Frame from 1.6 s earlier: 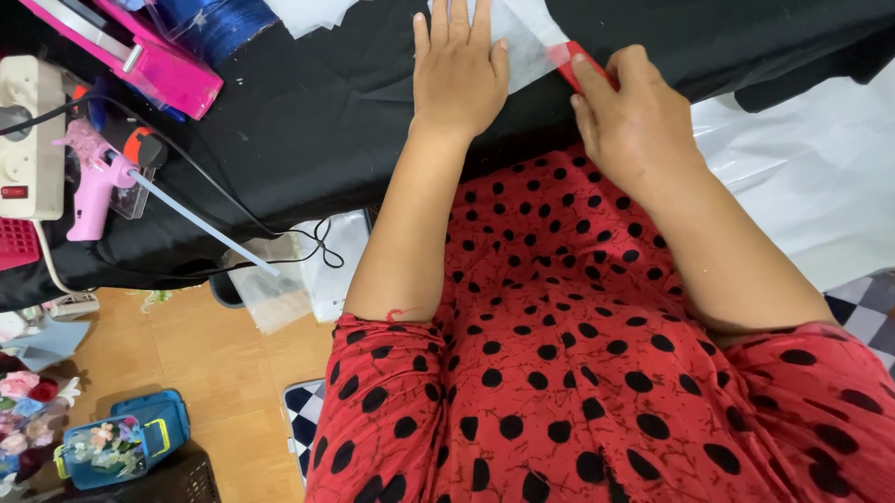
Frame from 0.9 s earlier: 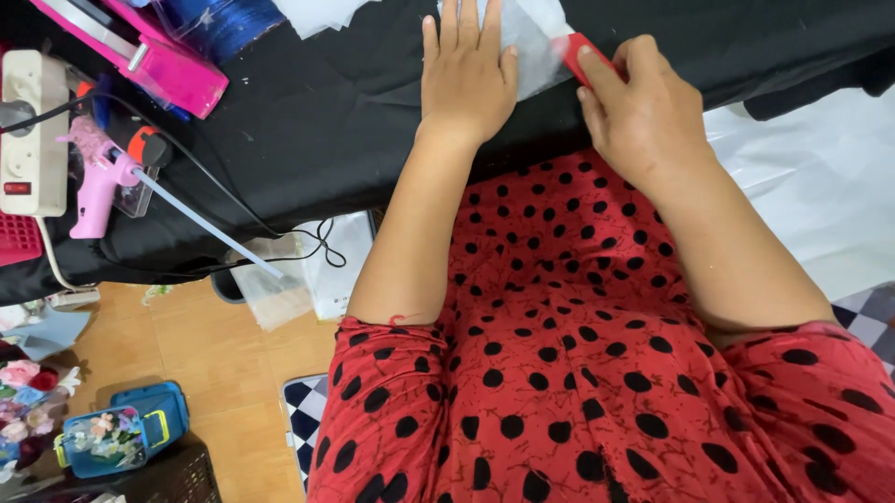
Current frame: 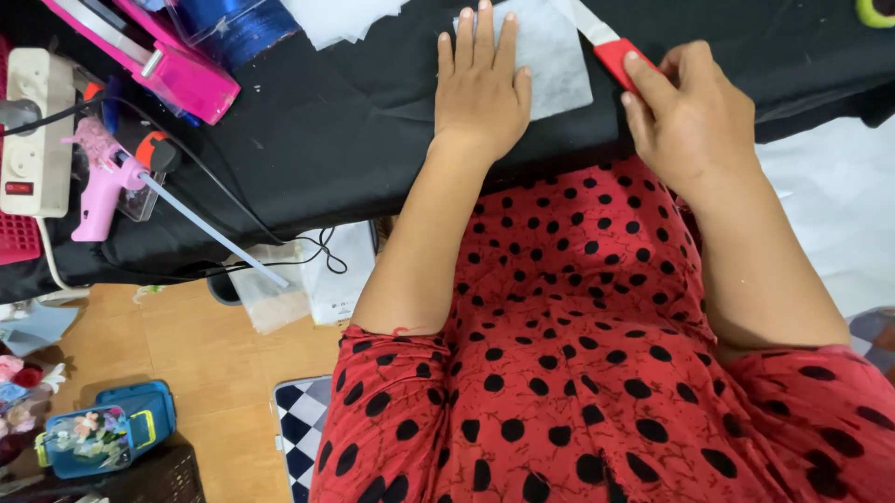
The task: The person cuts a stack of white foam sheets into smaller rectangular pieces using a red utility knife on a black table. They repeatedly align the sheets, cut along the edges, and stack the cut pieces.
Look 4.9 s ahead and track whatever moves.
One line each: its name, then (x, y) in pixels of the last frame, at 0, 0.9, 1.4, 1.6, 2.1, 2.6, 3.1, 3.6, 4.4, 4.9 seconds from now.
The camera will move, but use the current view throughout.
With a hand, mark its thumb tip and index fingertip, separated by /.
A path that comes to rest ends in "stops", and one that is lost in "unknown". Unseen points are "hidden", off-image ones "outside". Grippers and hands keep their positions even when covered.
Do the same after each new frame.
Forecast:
red utility knife: (620, 60) outside outside stops
single white foam piece: (543, 63) (540, 57) (538, 53) (527, 60) outside hidden hidden hidden hidden hidden
stack of white foam pieces: (341, 17) (341, 17) (341, 17) (341, 17) (341, 17) outside outside outside outside outside
left hand: (523, 69)/(510, 16) (523, 66)/(510, 12) (527, 56)/outside (488, 33)/outside (301, 23)/(282, 30) outside outside (315, 8)/(307, 19) outside outside
right hand: (634, 93)/(630, 54) (678, 7)/outside (542, 29)/outside (544, 29)/(549, 10) outside outside outside outside outside outside

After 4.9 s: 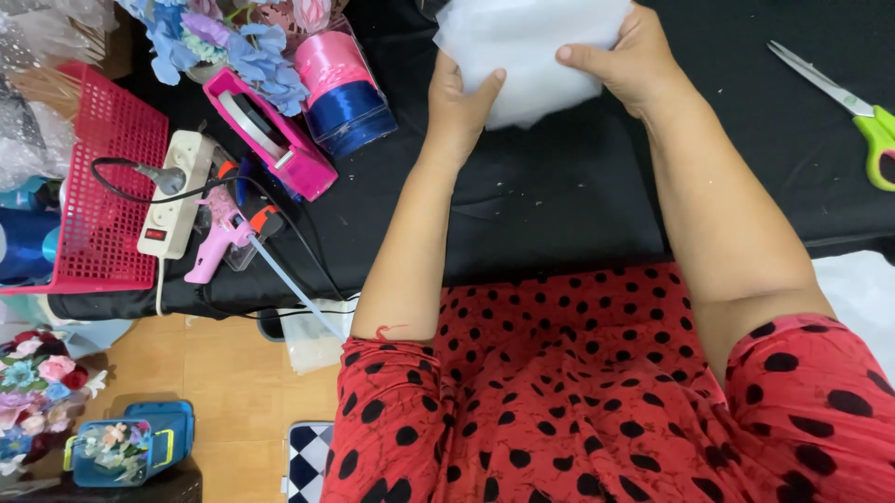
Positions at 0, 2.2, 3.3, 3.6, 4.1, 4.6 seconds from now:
stack of white foam pieces: (531, 52) (521, 96) (518, 98) (509, 101) (502, 101) (497, 105)
left hand: (500, 70)/(472, 29) (465, 86)/(440, 54) (476, 83)/(440, 52) (454, 90)/(441, 62) (465, 108)/(454, 76) (462, 97)/(461, 61)
right hand: (559, 54)/(567, 11) (592, 54)/(602, 54) (543, 89)/(561, 43) (527, 119)/(530, 88) (522, 133)/(524, 89) (524, 147)/(518, 107)

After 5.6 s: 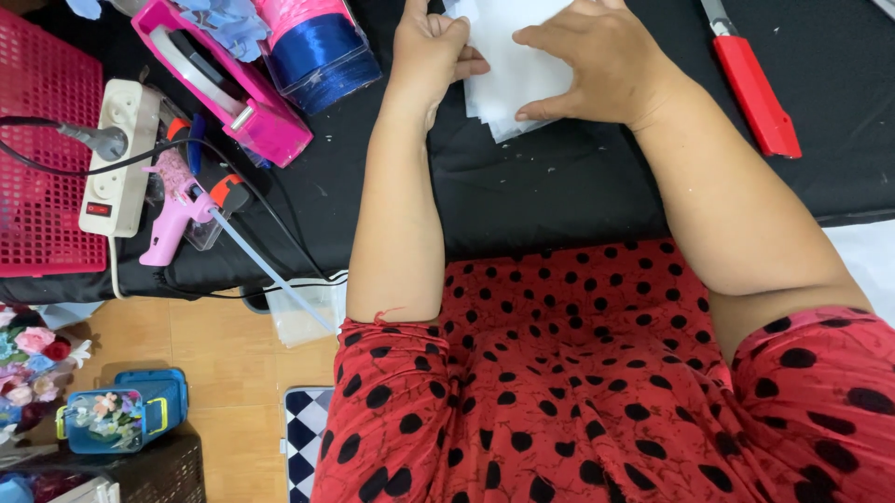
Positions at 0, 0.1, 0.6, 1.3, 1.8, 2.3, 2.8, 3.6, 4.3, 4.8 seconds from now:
stack of white foam pieces: (515, 61) (515, 60) (516, 63) (523, 56) (530, 57) (527, 59) (530, 59) (536, 53) (548, 42) (542, 44)
left hand: (463, 27)/outside (466, 23)/outside (475, 19)/outside (462, 29)/outside (447, 11)/outside (488, 29)/outside (485, 38)/outside (495, 27)/outside (489, 13)/outside (509, 22)/outside
right hand: (523, 117)/(518, 36) (515, 115)/(517, 31) (519, 77)/(512, 32) (516, 102)/(510, 52) (562, 21)/outside (565, 47)/outside (561, 29)/outside (566, 20)/outside (584, 4)/outside (564, 21)/outside

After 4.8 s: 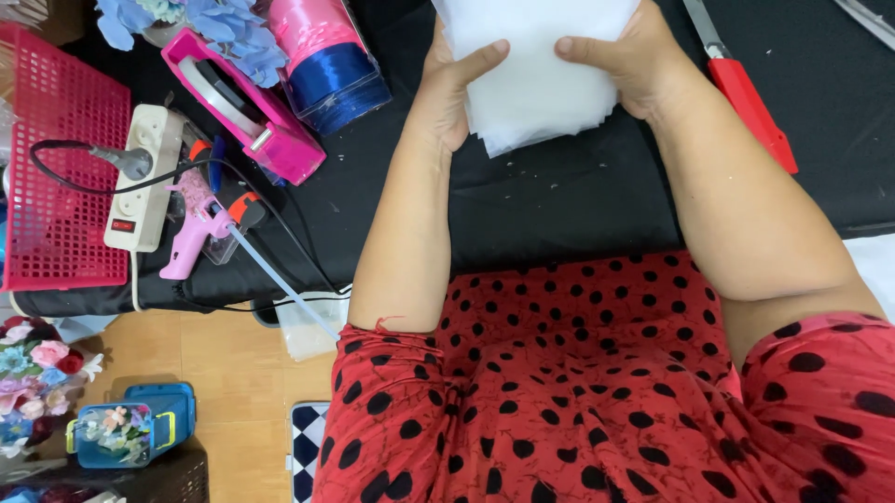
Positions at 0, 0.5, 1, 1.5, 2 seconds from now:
stack of white foam pieces: (537, 67) (535, 66) (530, 73) (488, 6) (442, 9)
left hand: (505, 48)/outside (511, 49)/outside (490, 46)/outside (362, 21)/(254, 38) (336, 29)/(246, 46)
right hand: (556, 47)/outside (562, 54)/(565, 2) (554, 55)/(558, 17) outside (461, 14)/outside

